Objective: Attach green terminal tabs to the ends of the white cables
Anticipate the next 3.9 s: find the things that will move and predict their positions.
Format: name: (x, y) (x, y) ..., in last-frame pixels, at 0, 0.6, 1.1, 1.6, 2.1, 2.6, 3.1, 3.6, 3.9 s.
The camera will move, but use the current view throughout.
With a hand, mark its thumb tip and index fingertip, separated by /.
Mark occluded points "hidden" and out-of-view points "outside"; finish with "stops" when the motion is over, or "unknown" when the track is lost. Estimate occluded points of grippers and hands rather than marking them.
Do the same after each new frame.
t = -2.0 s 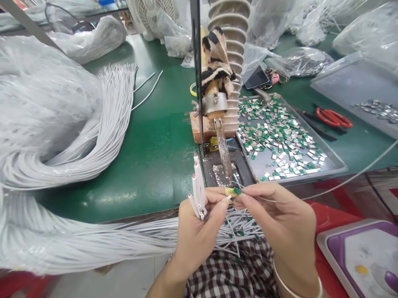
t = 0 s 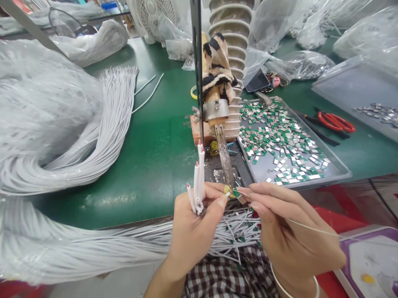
bunch of white cables: (198, 203) (195, 205) (202, 205) (194, 201) (207, 213) (188, 246) (199, 240) (185, 229) (196, 229)
thin solder wire: (308, 228) (299, 224) (305, 217) (305, 234) (303, 240) (306, 255) (311, 273) (301, 183) (299, 165)
green terminal tab: (238, 195) (236, 195) (235, 193) (233, 189) (237, 203) hidden hidden hidden hidden
left hand: (222, 196)/(230, 207) (220, 196)/(228, 206) (226, 199)/(231, 208) (225, 195)/(228, 203) (231, 209)/(236, 219) (178, 242)/(223, 231) (230, 233)/(232, 239) (207, 219)/(211, 223) (217, 222)/(223, 224)
right hand: (250, 204)/(250, 196) (249, 206)/(247, 200) (252, 197)/(243, 187) (245, 204)/(240, 197) (245, 203)/(243, 197) (215, 253)/(210, 247) (244, 236)/(232, 237) (290, 161)/(289, 160) (267, 161)/(265, 164)

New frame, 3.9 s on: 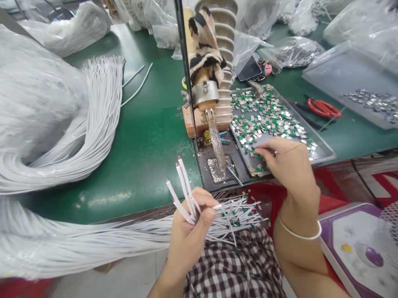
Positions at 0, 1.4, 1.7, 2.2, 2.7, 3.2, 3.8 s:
bunch of white cables: (192, 214) (198, 198) (195, 195) (190, 191) (198, 195) (192, 188) (195, 194)
thin solder wire: (289, 150) (291, 205) (297, 203) (285, 206) (291, 177) (285, 202) (292, 205)
green terminal tab: (256, 152) (233, 185) (233, 185) (229, 176) (232, 180) (225, 174) (227, 180)
left hand: (212, 206)/(218, 208) (223, 190)/(229, 195) (220, 188)/(224, 193) (219, 181)/(224, 188) (223, 186)/(227, 191) (219, 181)/(219, 187) (223, 189)/(222, 195)
right hand: (260, 149)/(258, 151) (237, 187)/(232, 185) (247, 189)/(243, 183) (235, 188)/(232, 180) (238, 180)/(234, 185) (237, 185)/(232, 180) (246, 187)/(237, 176)

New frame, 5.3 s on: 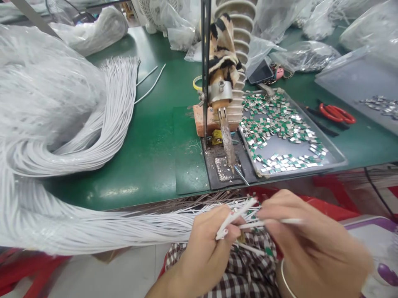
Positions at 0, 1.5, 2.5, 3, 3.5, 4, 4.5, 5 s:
bunch of white cables: (224, 229) (199, 204) (202, 194) (199, 187) (198, 190) (202, 185) (200, 182) (203, 188)
thin solder wire: hidden (313, 155) (299, 193) (300, 198) (305, 202) (303, 193) (299, 200) (304, 196)
green terminal tab: hidden (262, 159) (237, 182) (237, 175) (237, 178) (234, 173) (235, 171) (235, 177)
left hand: (238, 223)/(245, 236) (223, 199)/(230, 201) (228, 185)/(235, 193) (227, 179)/(233, 186) (226, 181)/(232, 189) (228, 181)/(230, 188) (227, 177)/(229, 184) (229, 184)/(232, 192)
right hand: (260, 222)/(253, 225) (265, 154)/(265, 161) (242, 186)/(239, 182) (246, 183)/(243, 177) (251, 188)/(246, 184) (252, 182)/(249, 171) (245, 181)/(241, 178) (248, 180)/(242, 171)

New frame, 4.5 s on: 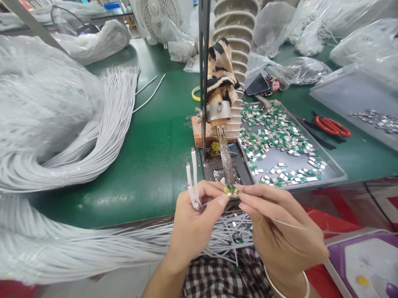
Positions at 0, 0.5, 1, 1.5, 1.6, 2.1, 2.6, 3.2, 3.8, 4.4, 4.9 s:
bunch of white cables: (197, 201) (200, 207) (238, 254) (210, 239) (213, 238) (211, 235) (199, 226) (201, 206) (199, 210) (200, 207) (203, 214)
thin solder wire: (302, 228) (307, 222) (318, 286) (326, 268) (325, 265) (323, 231) (324, 205) (325, 181) (300, 217) (301, 224) (295, 192)
green terminal tab: (234, 190) (234, 196) hidden hidden hidden (186, 173) (190, 167) (189, 168) (188, 164) (182, 159) (178, 165)
green terminal tab: hidden hidden hidden hidden hidden hidden (255, 170) (248, 180) (236, 195) (237, 191) (238, 200)
left hand: (225, 195)/(228, 204) (228, 203)/(230, 212) (255, 251)/(261, 252) (242, 230)/(244, 246) (239, 226)/(240, 245) (239, 228)/(240, 245) (234, 216)/(239, 218) (223, 196)/(229, 205) (226, 197)/(233, 208) (224, 193)/(231, 205) (227, 200)/(234, 208)
right hand: (244, 201)/(240, 199) (247, 198)/(241, 190) (263, 244)/(257, 238) (256, 234)/(255, 240) (257, 232)/(253, 237) (254, 225)/(257, 245) (257, 164)/(259, 172) (263, 170)/(263, 165) (241, 204)/(240, 199) (245, 201)/(240, 199) (249, 198)/(242, 205)

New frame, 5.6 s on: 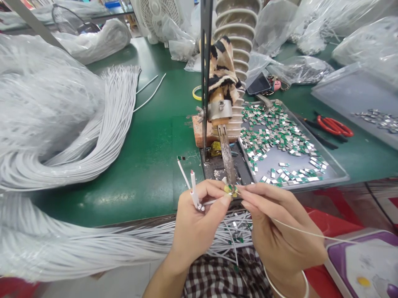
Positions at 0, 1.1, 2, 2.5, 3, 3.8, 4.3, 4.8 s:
bunch of white cables: (197, 202) (223, 237) (210, 231) (209, 226) (209, 221) (206, 214) (200, 207) (198, 206)
thin solder wire: (305, 232) hidden (312, 219) (292, 176) (324, 185) (314, 232) (305, 216) (302, 209)
green terminal tab: (181, 158) (197, 176) (184, 173) (180, 175) (183, 174) (183, 167) (177, 160) (176, 163)
green terminal tab: (233, 189) (249, 185) (206, 165) (199, 166) (204, 165) (196, 157) (189, 150) (187, 153)
green terminal tab: hidden hidden (253, 189) (252, 189) (259, 196) (241, 202) (237, 191) (237, 193)
left hand: (228, 194)/(232, 205) (242, 232)/(243, 222) (237, 225)/(235, 233) (233, 221)/(235, 231) (230, 210)/(236, 214) (229, 204)/(235, 214) (225, 195)/(231, 204) (224, 195)/(230, 204)
right hand: (245, 200)/(241, 193) (235, 246)/(241, 244) (243, 225)/(238, 235) (253, 187)/(249, 186) (259, 185)/(253, 192) (254, 203)/(247, 183) (244, 203)/(243, 196) (244, 203)/(242, 197)

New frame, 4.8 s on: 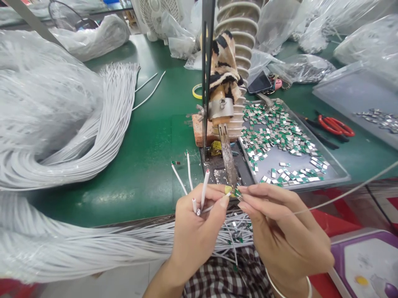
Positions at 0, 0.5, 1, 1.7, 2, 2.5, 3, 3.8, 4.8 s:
bunch of white cables: (198, 207) (198, 210) (205, 207) (200, 201) (200, 203) (208, 218) (234, 262) (217, 239) (215, 289)
thin solder wire: (305, 211) (313, 219) (306, 202) (305, 225) (303, 224) (320, 230) (335, 291) (336, 280) hidden
green terminal tab: (175, 163) (177, 164) (177, 166) (190, 160) (191, 160) (187, 170) (198, 171) (197, 176) (192, 185)
green terminal tab: (187, 152) (189, 152) (188, 155) (202, 153) (201, 152) (197, 161) (206, 166) (207, 168) (206, 174)
green terminal tab: (238, 194) (238, 197) (240, 198) (233, 189) (233, 190) (241, 205) hidden hidden hidden
left hand: (224, 196)/(230, 205) (225, 198)/(230, 210) (233, 203)/(234, 211) (230, 194)/(226, 203) (228, 196)/(224, 205) (233, 213)/(236, 225) (243, 246)/(265, 235) (232, 220)/(234, 247) (234, 268)/(235, 278)
right hand: (244, 203)/(243, 198) (251, 209)/(246, 206) (247, 197)/(238, 196) (251, 200)/(243, 197) (248, 205)/(243, 199) (251, 210)/(251, 206) (256, 248)/(251, 251) (254, 236)/(250, 248) outside

